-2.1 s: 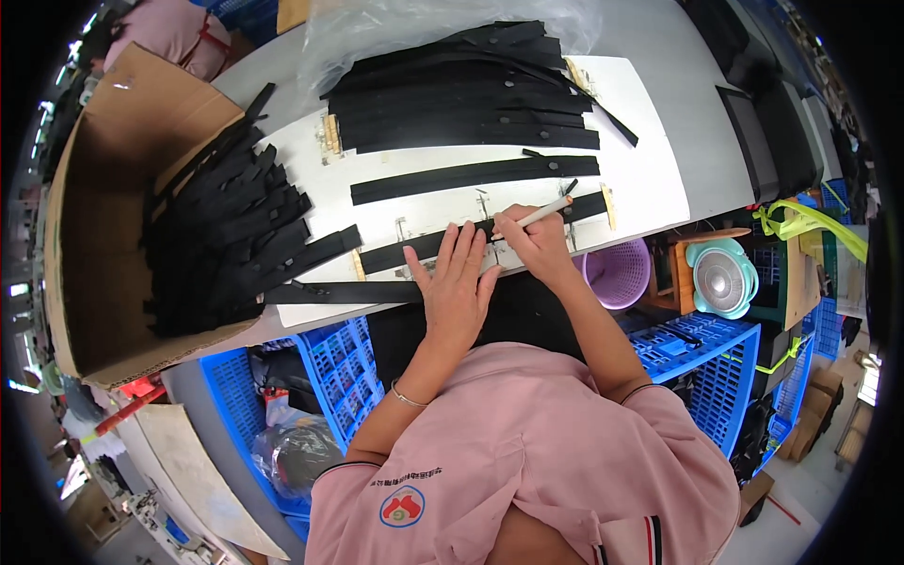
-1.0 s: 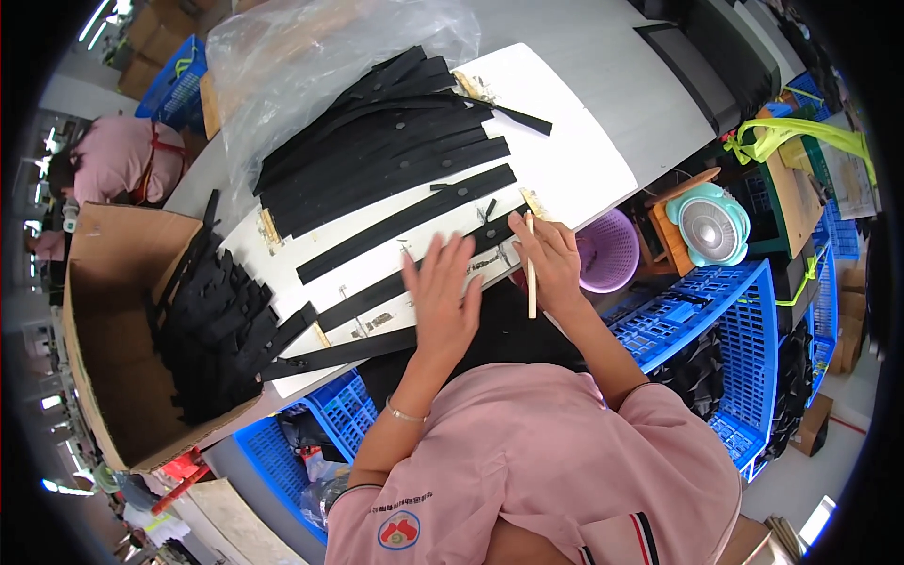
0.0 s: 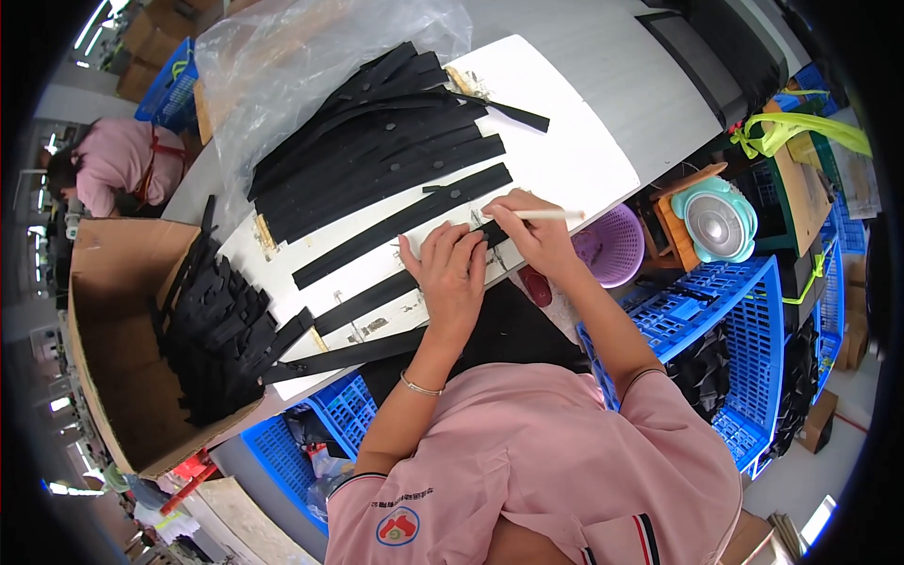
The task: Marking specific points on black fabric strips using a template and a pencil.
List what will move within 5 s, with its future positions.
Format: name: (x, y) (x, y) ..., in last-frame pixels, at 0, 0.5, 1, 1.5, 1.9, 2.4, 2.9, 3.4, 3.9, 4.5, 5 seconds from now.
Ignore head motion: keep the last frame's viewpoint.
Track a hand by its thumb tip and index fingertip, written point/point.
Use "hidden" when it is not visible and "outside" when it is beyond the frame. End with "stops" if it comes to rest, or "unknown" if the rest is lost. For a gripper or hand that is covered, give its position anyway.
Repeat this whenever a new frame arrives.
white marking pencil: (540, 215) (521, 214) (526, 217) (538, 210) (522, 227) (499, 188) (526, 272) (548, 253) (530, 216) stops
black fabric strip: (415, 280) (415, 282) (416, 282) (405, 283) (412, 276) (382, 204) (390, 200) stops
black fabric strip: (401, 220) (401, 220) (401, 220) (401, 220) (401, 220) (377, 192) (385, 188) stops
black fabric strip: (346, 356) (346, 356) (346, 356) (346, 356) (359, 350) (395, 312) (411, 288) (418, 280) (424, 278) (425, 279) (431, 272)
left hand: (481, 249)/(478, 238) (482, 248)/(478, 240) (483, 248)/(479, 240) (474, 260)/(467, 242) (406, 354)/(389, 329) (436, 294)/(428, 275) (467, 287)/(460, 261) unknown
right hand: (498, 215)/(491, 211) (486, 218)/(488, 223) (494, 224)/(498, 234) (502, 223)/(503, 235) (485, 222)/(484, 208) (464, 182)/(476, 166) (506, 269)/(501, 245) (513, 235)/(506, 218) (496, 221)/(494, 224) (501, 227)/(503, 234) (506, 225)/(507, 236)

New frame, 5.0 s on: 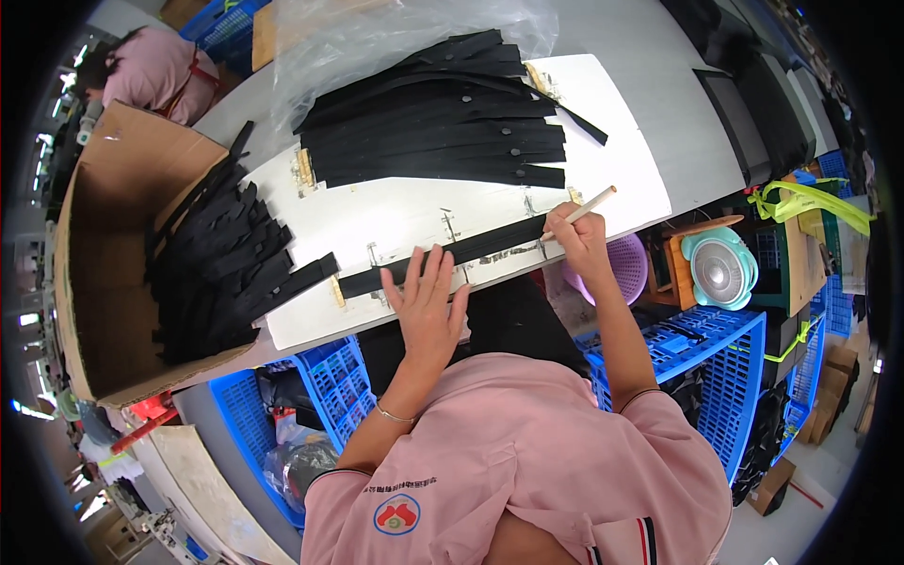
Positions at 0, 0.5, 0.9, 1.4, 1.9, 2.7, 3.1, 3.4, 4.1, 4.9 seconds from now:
white marking pencil: (579, 213) (505, 224) (497, 224) (496, 231) (507, 225) (511, 223) (457, 239) (413, 242) (409, 253) (484, 245)
black fabric strip: (455, 251) (456, 252) (458, 253) (459, 252) (460, 253) (462, 251) (461, 250) (459, 251) (458, 251) (453, 208)
left hand: (466, 288)/(451, 255) (461, 289)/(446, 258) (464, 288)/(447, 258) (464, 287)/(447, 257) (398, 293)/(370, 268) (403, 303)/(372, 276) (405, 303)/(376, 276) (408, 301)/(384, 274) (408, 300)/(386, 275) (319, 279)/(313, 263)
right hand: (551, 218)/(547, 230) (473, 226)/(472, 235) (466, 228)/(467, 234) (466, 239)/(472, 251) (474, 234)/(477, 247) (478, 231)/(479, 247) (422, 242)/(421, 252) (384, 252)/(390, 257) (383, 271)/(390, 276) (472, 233)/(454, 205)

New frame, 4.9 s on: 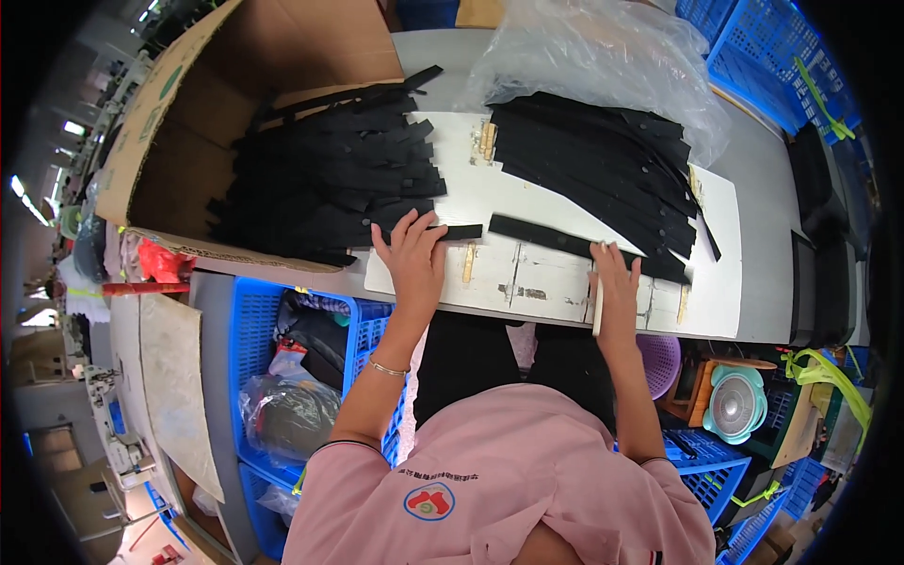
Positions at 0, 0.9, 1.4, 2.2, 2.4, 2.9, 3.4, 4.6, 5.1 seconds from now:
white marking pencil: (599, 292) (602, 325) (623, 330) (668, 335) (666, 333) (547, 279) (566, 280) (624, 288) (628, 282)
black fabric strip: (590, 249) (596, 227) stops
black fabric strip: (388, 233) (500, 262) (551, 284) (587, 285) (585, 283) (579, 283) (574, 281) (580, 284) (584, 284)
left hand: (439, 244)/(442, 226) (561, 281)/(575, 269) (569, 309)/(571, 269) (515, 305)/(504, 268) (517, 307)/(507, 269) (525, 313)/(509, 271) (527, 313)/(509, 271) (519, 309)/(501, 268) (566, 327)/(561, 280)
right hand: (591, 278)/(593, 248) (592, 301)/(604, 279) (609, 316)/(626, 293) (663, 318)/(672, 293) (660, 311)/(669, 287) (525, 264)/(519, 242) (535, 266)/(529, 269) (585, 277)/(575, 284) (603, 269)/(595, 275)

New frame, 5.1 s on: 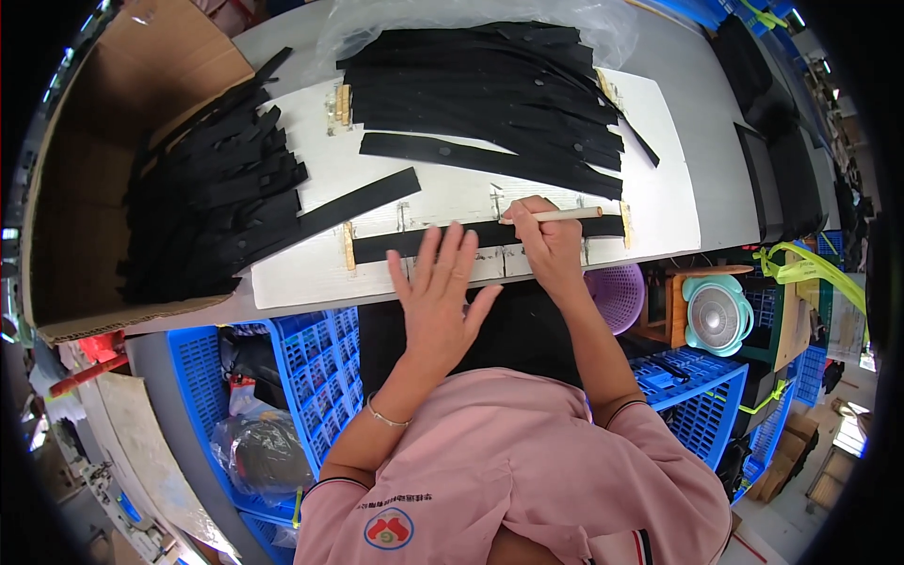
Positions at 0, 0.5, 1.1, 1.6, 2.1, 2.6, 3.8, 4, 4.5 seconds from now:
white marking pencil: (551, 216) (546, 220) (635, 232) (622, 219) (614, 219) (616, 227) (601, 192) (596, 215) (528, 136)
black fabric strip: (490, 233) (489, 234) (480, 235) (474, 235) (477, 237) (478, 237) (511, 179) (525, 200) (491, 133)
black fabric strip: (322, 218) (322, 218) (322, 218) (322, 218) (322, 218) (322, 218) (389, 241) (418, 225) (455, 242)
left hand: (490, 288)/(466, 235) (491, 278)/(481, 241) (484, 278)/(475, 241) (475, 276)/(472, 240) (561, 242)/(565, 226) (561, 237)/(566, 226) (460, 209)/(459, 202) (493, 185)/(496, 174) (533, 229)/(536, 217)
right hand: (515, 209)/(508, 219) (511, 220)/(507, 232) (597, 216)/(580, 229) (596, 204)/(584, 214) (589, 207)/(579, 214) (591, 216)/(586, 229) (578, 175)/(587, 162) (578, 199)/(587, 182) (515, 135)/(520, 112)

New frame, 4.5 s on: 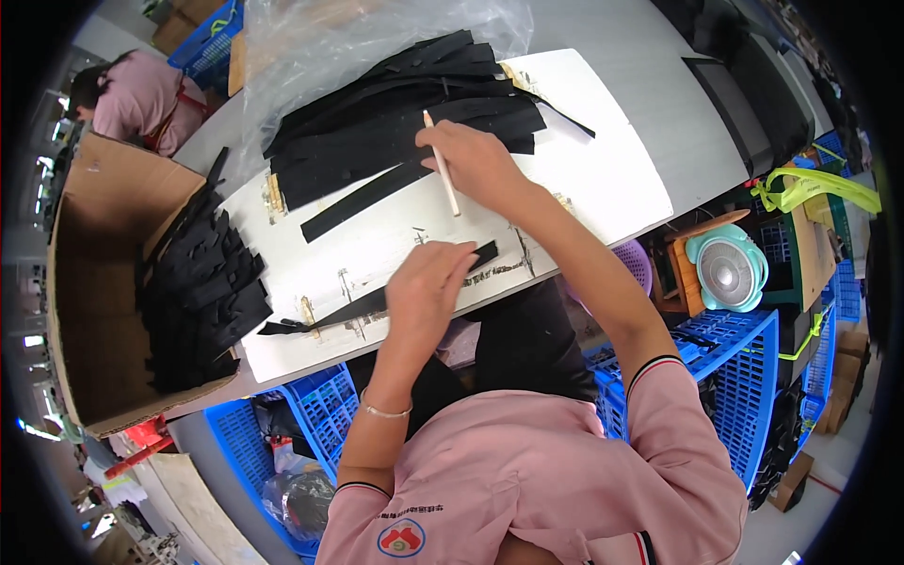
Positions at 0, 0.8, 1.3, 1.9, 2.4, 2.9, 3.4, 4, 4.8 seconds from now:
white marking pencil: (442, 164) (574, 276) (581, 230) (568, 227) (567, 226) (580, 216) (490, 235) (488, 243) (508, 218)
black fabric strip: (381, 298) (440, 268) (432, 273) (426, 277) (425, 278) (423, 275) (421, 278) (409, 288) (391, 302)
left hand: (465, 258)/(465, 246) (483, 268)/(480, 252) (484, 265)/(483, 250) (485, 266)/(482, 251) (484, 267)/(483, 250) (421, 286)/(418, 274) (427, 285)/(422, 273) unknown
right hand: (430, 167)/(426, 144) (549, 266)/(555, 241) (538, 223)/(531, 220) (529, 222)/(526, 226) (527, 229)/(528, 242) (541, 215)/(533, 233) (445, 246)/(448, 252) (446, 259)/(452, 266) (475, 228)/(479, 242)

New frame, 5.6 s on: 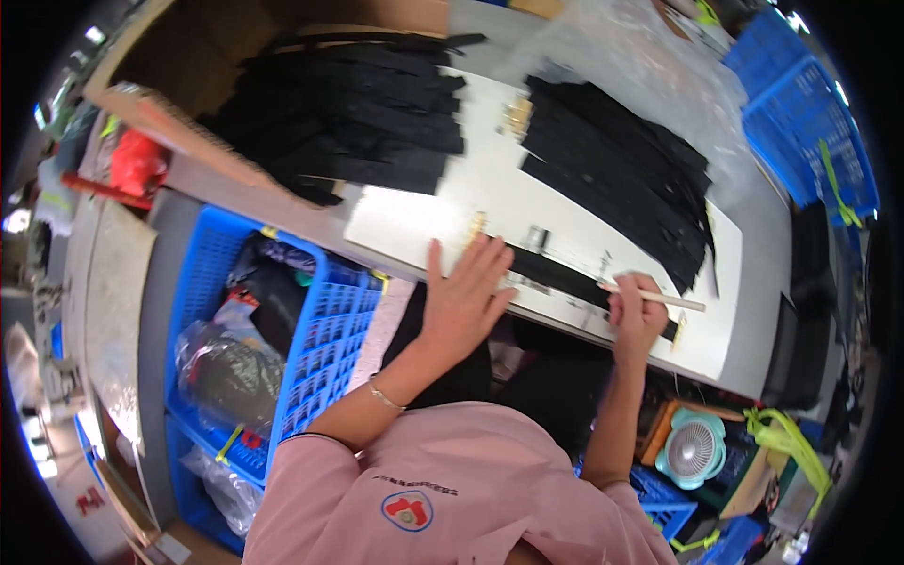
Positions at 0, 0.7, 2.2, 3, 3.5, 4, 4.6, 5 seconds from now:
white marking pencil: (653, 297) (583, 264) (606, 274) (631, 225) (522, 228) (624, 301) (623, 350) (653, 370)
black fabric strip: (581, 284) (584, 292) (595, 266) (615, 218) (614, 229) stops
bunch of black fabric strips: (360, 99) (360, 99) (371, 102) (407, 164) (406, 168) (404, 141) stops
black fabric strip: hidden hidden hidden hidden (441, 181) (524, 246) (573, 277) (587, 288)
left hand: (507, 292)/(508, 254) (519, 299)/(520, 261) (408, 69)/(382, 60) (452, 136)/(429, 129) (463, 193)/(459, 155) (500, 221)/(504, 195) (571, 273)/(577, 255) (556, 290)/(571, 272)
right hand: (623, 277)/(614, 280) (543, 250)/(542, 253) (587, 276)/(602, 234) (612, 227)/(631, 191) (515, 219)/(519, 200) (605, 278)/(607, 270) (632, 328)/(644, 323) (656, 347)/(670, 339)

